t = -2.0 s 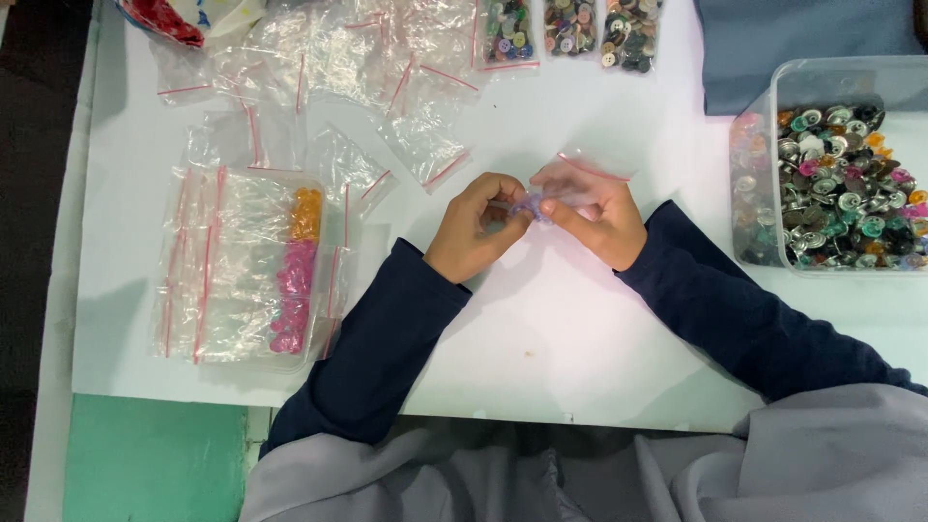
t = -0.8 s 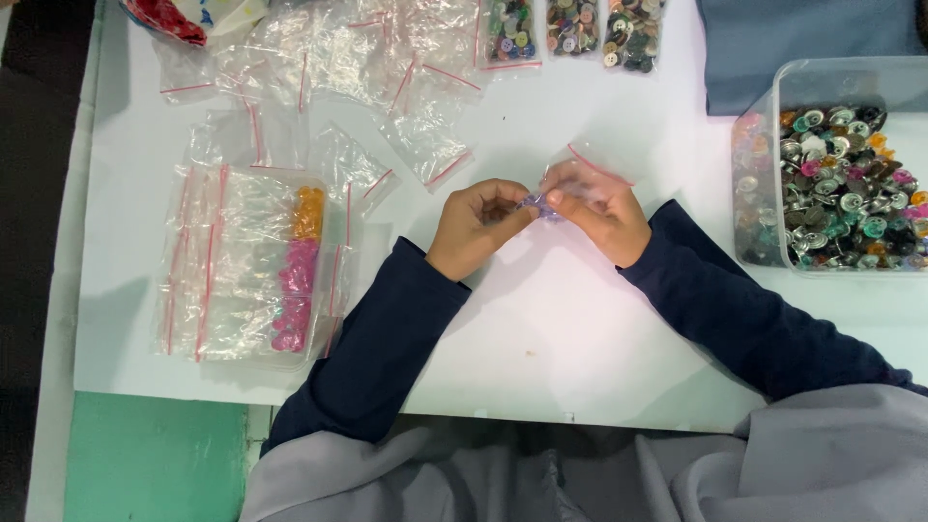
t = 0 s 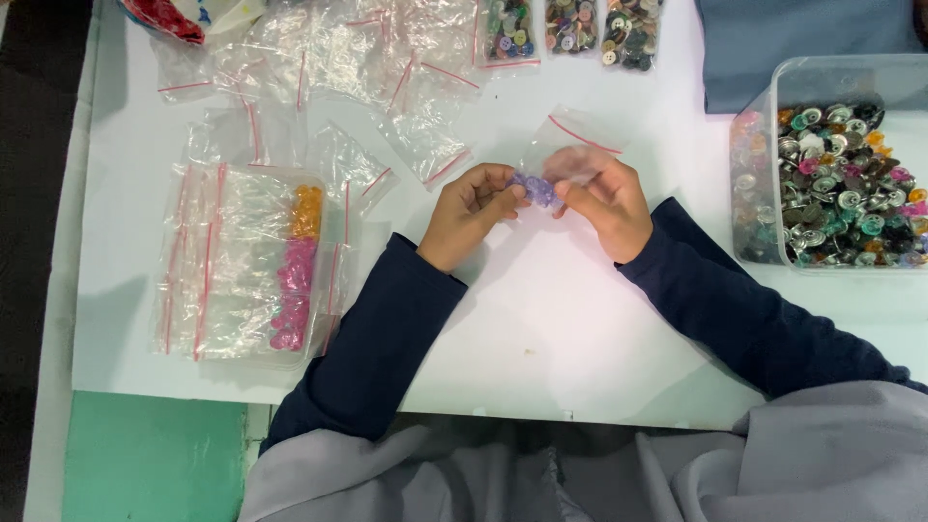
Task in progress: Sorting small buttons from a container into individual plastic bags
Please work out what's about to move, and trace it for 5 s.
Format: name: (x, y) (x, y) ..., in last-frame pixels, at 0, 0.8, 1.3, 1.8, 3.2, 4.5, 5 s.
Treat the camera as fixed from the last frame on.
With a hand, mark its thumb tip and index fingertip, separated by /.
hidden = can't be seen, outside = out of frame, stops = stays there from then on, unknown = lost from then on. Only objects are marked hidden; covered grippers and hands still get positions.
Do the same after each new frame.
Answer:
zip bag of purple buttons: (558, 160) (534, 154) (523, 157) (533, 158) (547, 166) (567, 175) (581, 179)
left hand: (523, 193)/(523, 182) (515, 182)/(512, 179) (532, 207)/(519, 172) (536, 209)/(523, 177) (543, 222)/(532, 187) (526, 209)/(522, 174) (532, 211)/(525, 195)
right hand: (552, 184)/(549, 172) (550, 193)/(547, 173) (551, 195)/(547, 170) (552, 196)/(548, 171) (553, 195)/(554, 174) (555, 196)/(552, 179) (547, 200)/(541, 195)

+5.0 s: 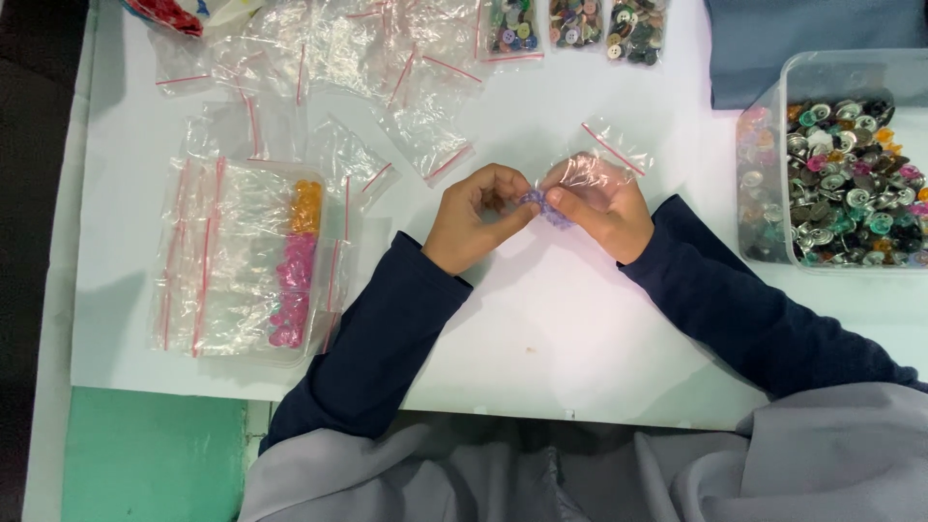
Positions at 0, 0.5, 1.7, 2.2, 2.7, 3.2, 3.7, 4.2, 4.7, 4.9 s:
zip bag of purple buttons: (583, 175) (582, 180) (576, 188) (578, 184) (573, 183) (561, 151) (542, 172) (545, 171) (550, 171) (554, 169)
left hand: (534, 208)/(526, 192) (528, 206)/(521, 199) (530, 208)/(527, 190) (534, 201)/(532, 196) (535, 204)/(531, 181) (521, 185)/(518, 170) (543, 212)/(536, 201) (545, 212)/(537, 201) (547, 219)/(532, 209) (546, 220)/(532, 209)
right hand: (548, 196)/(543, 191) (546, 202)/(543, 193) (538, 213)/(545, 188) (543, 199)/(546, 181) (537, 195)/(544, 178) (560, 178)/(561, 165) (553, 191)/(550, 185) (545, 192)/(547, 187) stops

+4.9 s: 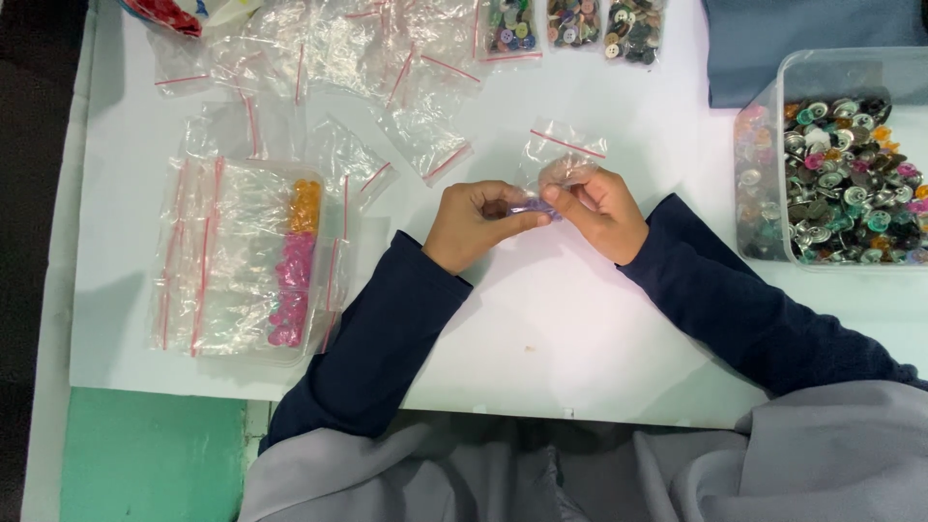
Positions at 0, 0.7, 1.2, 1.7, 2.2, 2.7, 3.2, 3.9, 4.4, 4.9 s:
zip bag of purple buttons: (552, 170) (559, 173) (560, 164) (557, 156) (568, 151) (565, 159) (573, 175) (572, 181) (575, 189) (571, 177)
left hand: (545, 220)/(531, 210) (545, 217)/(533, 205) (533, 194)/(532, 188) (524, 188)/(522, 171) (521, 194)/(516, 191) (520, 191)/(517, 188) (522, 193)/(520, 190) (538, 217)/(530, 194) (528, 208)/(527, 194) (524, 197)/(526, 178)
right hand: (544, 187)/(539, 192) (536, 195)/(536, 195) (542, 188)/(543, 187) (549, 186)/(547, 180) (557, 181)/(555, 175) (551, 186)/(552, 179) (541, 197)/(537, 185) (542, 192)/(549, 181) (542, 208)/(546, 195) (540, 197)/(545, 180)

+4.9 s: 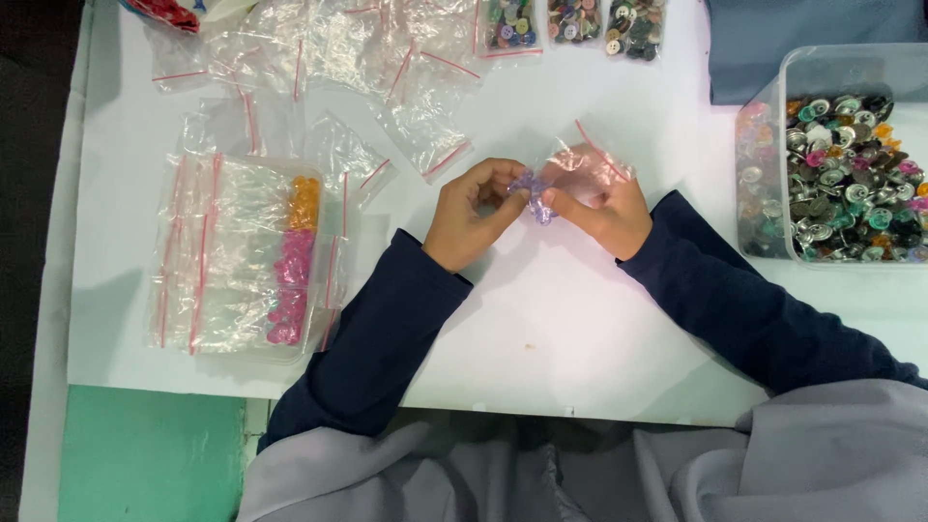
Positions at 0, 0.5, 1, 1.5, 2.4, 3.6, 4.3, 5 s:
zip bag of purple buttons: (571, 174) (566, 169) (557, 158) (548, 162) (540, 188) (538, 207) (508, 198) (306, 177)
left hand: (525, 194)/(526, 175) (532, 193)/(530, 183) (536, 194)/(530, 174) (529, 188)/(530, 188) (525, 182)/(527, 180) (511, 169)/(518, 208) (461, 186)/(489, 183) (253, 337)/(240, 333)
right hand: (541, 194)/(545, 176) (543, 188)/(553, 163) (555, 175)/(556, 164) (548, 195)/(547, 168) (538, 205)/(542, 192) (557, 164)/(538, 206) (527, 214)/(526, 202) (329, 167)/(311, 142)

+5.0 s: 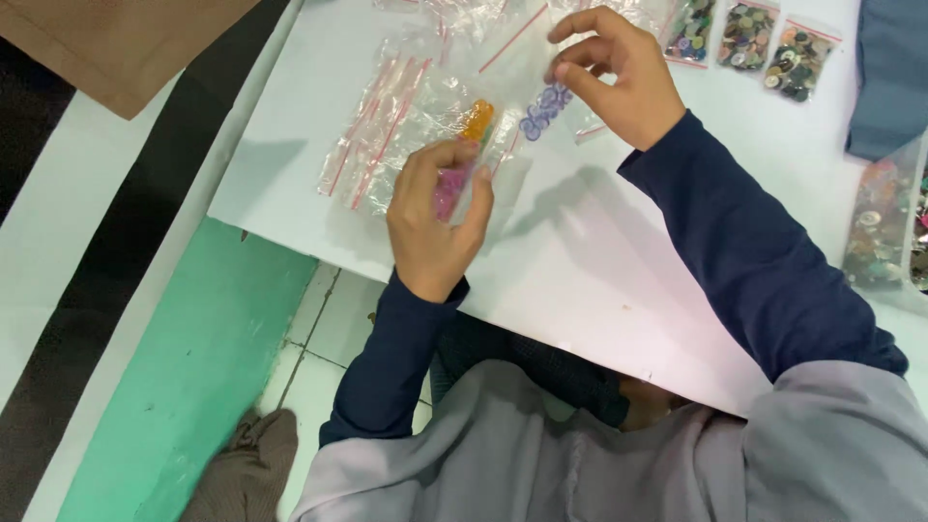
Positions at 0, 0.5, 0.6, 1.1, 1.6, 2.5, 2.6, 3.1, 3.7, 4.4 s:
zip bag of purple buttons: (528, 75) (459, 98) stops
left hand: (477, 166)/(472, 158) (466, 148)/(458, 130) (465, 143)/(459, 125) (476, 135)/(456, 118) (541, 191)/(525, 176) (826, 224)/(849, 200) (910, 217)/outside (889, 295)/outside outside outside
right hand: (559, 68)/(556, 42) (474, 91)/(464, 53) (487, 74)/(471, 41) (490, 101)/(483, 93) (529, 131)/(542, 121) (828, 264)/(831, 249) (925, 248)/outside (909, 292)/outside outside outside

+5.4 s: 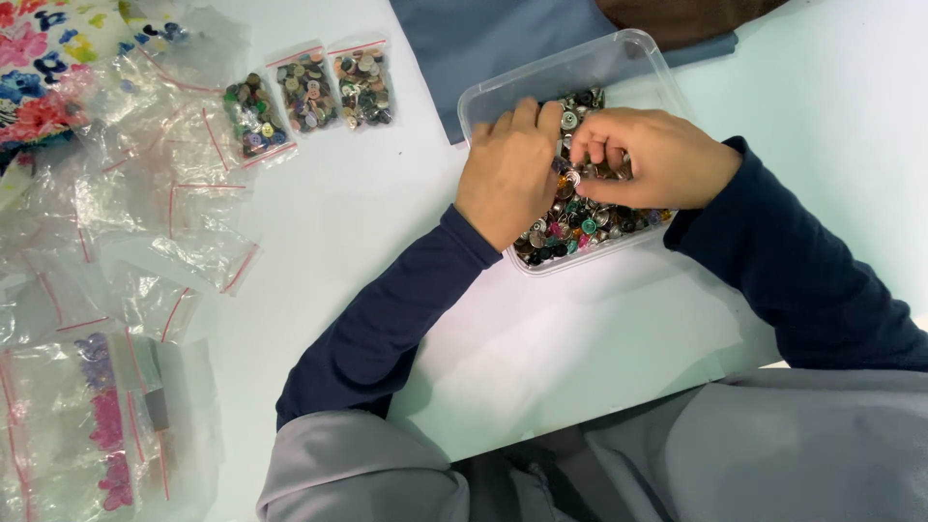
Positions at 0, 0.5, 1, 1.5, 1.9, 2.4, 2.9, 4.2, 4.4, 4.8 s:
small teal button: hidden hidden hidden (479, 113) (379, 185) (374, 231) (387, 236) stops
small teal button: hidden hidden (586, 146) (574, 152) (486, 239) (415, 218) (426, 213) stops
left hand: (534, 164)/(549, 130) (533, 175)/(543, 164) (538, 165)/(548, 145) (496, 113)/(481, 103) (388, 186)/(382, 177) (386, 231)/(372, 227) (398, 240)/(386, 233) (402, 245)/(383, 217) (446, 292)/(439, 260) (535, 216)/(545, 192)
right hand: (580, 191)/(580, 164) (595, 176)/(582, 159) (585, 151)/(569, 145) (582, 149)/(569, 148) (490, 249)/(466, 235) (410, 227)/(413, 218) (420, 221)/(419, 211) (408, 269)/(385, 240) (440, 330)/(411, 337) (562, 184)/(545, 132)

